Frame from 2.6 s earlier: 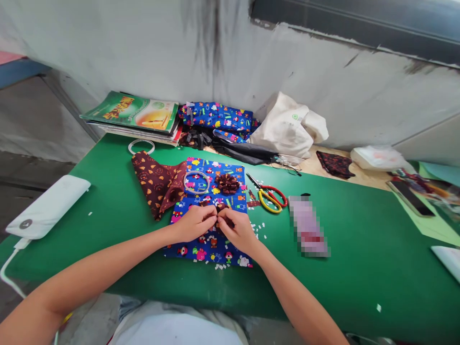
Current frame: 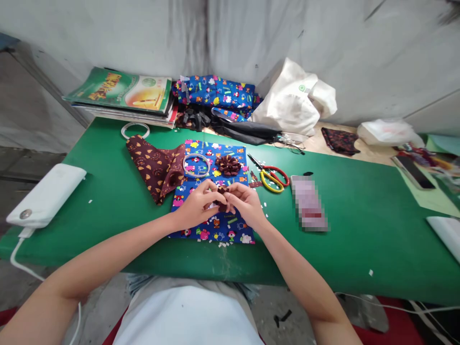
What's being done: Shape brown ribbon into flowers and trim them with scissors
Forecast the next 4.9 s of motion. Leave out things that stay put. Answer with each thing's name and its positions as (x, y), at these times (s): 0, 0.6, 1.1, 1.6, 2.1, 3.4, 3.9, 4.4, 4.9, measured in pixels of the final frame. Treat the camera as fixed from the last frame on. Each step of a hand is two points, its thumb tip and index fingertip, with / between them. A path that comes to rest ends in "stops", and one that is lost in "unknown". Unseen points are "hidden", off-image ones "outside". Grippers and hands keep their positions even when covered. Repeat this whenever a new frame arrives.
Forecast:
small brown ribbon piece: (223, 193) (223, 193) (221, 194) (220, 193) (220, 193) (219, 194) (212, 192) (205, 190) (205, 190)
left hand: (219, 206)/(224, 204) (221, 205)/(225, 205) (220, 194)/(217, 194) (219, 193)/(215, 194) (219, 192)/(215, 194) (217, 197)/(215, 201) (210, 199)/(208, 204) (196, 180)/(199, 175) (203, 177)/(205, 177)
right hand: (224, 192)/(227, 194) (223, 190)/(226, 194) (221, 192)/(222, 194) (220, 194)/(221, 194) (220, 194)/(220, 195) (222, 196)/(223, 201) (245, 179)/(241, 183) (269, 179)/(271, 172) (269, 177)/(273, 169)

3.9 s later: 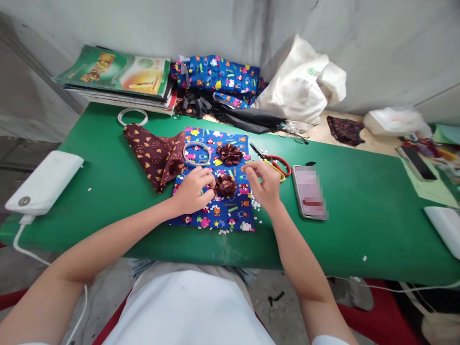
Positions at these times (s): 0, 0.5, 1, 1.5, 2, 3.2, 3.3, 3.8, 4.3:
scissors with red and yellow handles: (271, 162) (267, 161) (270, 157) (245, 168) (240, 176) (237, 178) stops
thin white tape roll: (197, 153) (197, 154) (204, 152) (205, 155) (210, 155) (214, 158) stops
left hand: (211, 187)/(209, 192) (197, 169)/(200, 164) (204, 165)/(206, 165) (206, 167)/(208, 156) (207, 168)/(209, 161) (209, 171)/(212, 165) stops
right hand: (247, 167)/(242, 172) (271, 168)/(274, 161) (271, 166)/(275, 158) (237, 170)/(251, 171) (228, 179)/(244, 174) (230, 179)/(242, 177) stops

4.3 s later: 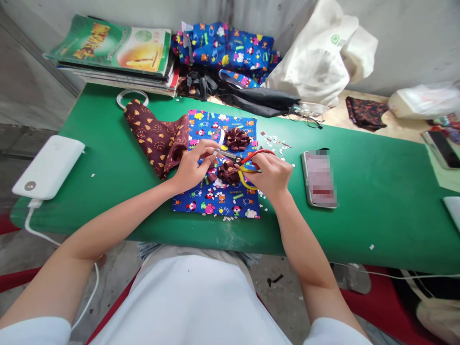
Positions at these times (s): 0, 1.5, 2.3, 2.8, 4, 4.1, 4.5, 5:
scissors with red and yellow handles: (243, 164) (276, 153) (281, 157) stops
thin white tape roll: (220, 142) (205, 143) stops
small brown ribbon piece: (264, 161) (264, 161) (262, 159) (229, 170) stops
left hand: (214, 157)/(220, 148) (202, 154)/(212, 150) (218, 161)/(220, 163) (227, 174)/(226, 169) (227, 174)/(222, 168) stops
right hand: (238, 165)/(249, 165) (279, 155)/(281, 151) (265, 158)/(268, 160) (230, 174)/(234, 175) (230, 175)/(229, 175) (230, 174)/(229, 175) (232, 171)/(226, 171) (230, 175)/(222, 176)

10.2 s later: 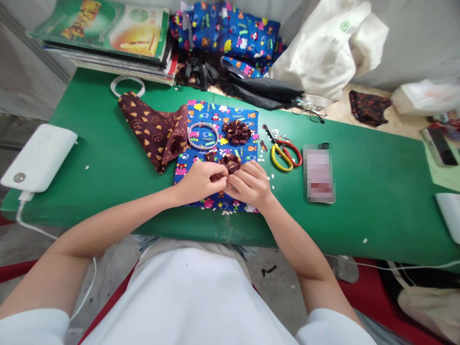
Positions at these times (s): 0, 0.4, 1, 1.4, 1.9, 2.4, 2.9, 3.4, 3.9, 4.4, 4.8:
small brown ribbon piece: (229, 176) (228, 176) (230, 173) (230, 170) stops
left hand: (223, 178)/(224, 183) (223, 179)/(223, 184) (223, 176)/(224, 181) (225, 172)/(224, 178) (225, 171)/(224, 176) (226, 172)/(226, 176) (226, 173)/(226, 177) (227, 173)/(226, 177) (226, 172)/(226, 176) stops
right hand: (223, 178)/(233, 187) (222, 180)/(232, 188) (231, 175)/(233, 183) (232, 172)/(233, 179) (231, 172)/(232, 173) (230, 173)/(229, 177) (231, 172)/(229, 177) (232, 173)/(229, 178) (233, 171)/(230, 175) (231, 168)/(234, 177) (233, 168)/(235, 177)

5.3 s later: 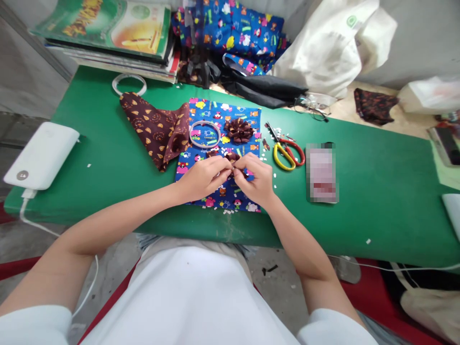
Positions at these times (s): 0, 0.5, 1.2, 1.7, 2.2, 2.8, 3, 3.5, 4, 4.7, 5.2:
left hand: (229, 172)/(230, 174) (230, 173)/(229, 178) (229, 173)/(229, 179) (224, 173)/(222, 181) (227, 182)/(225, 183) (231, 178)/(233, 178) (232, 179)/(230, 178) (233, 179)/(232, 177) (230, 167)/(226, 168) stops
right hand: (236, 168)/(237, 176) (235, 172)/(236, 180) (235, 173)/(236, 181) (239, 168)/(238, 174) (239, 160)/(236, 163) (231, 165)/(228, 167) (228, 165)/(223, 168) (233, 163)/(232, 165) (234, 165)/(230, 164) (235, 166)/(229, 167) (234, 168)/(228, 168)

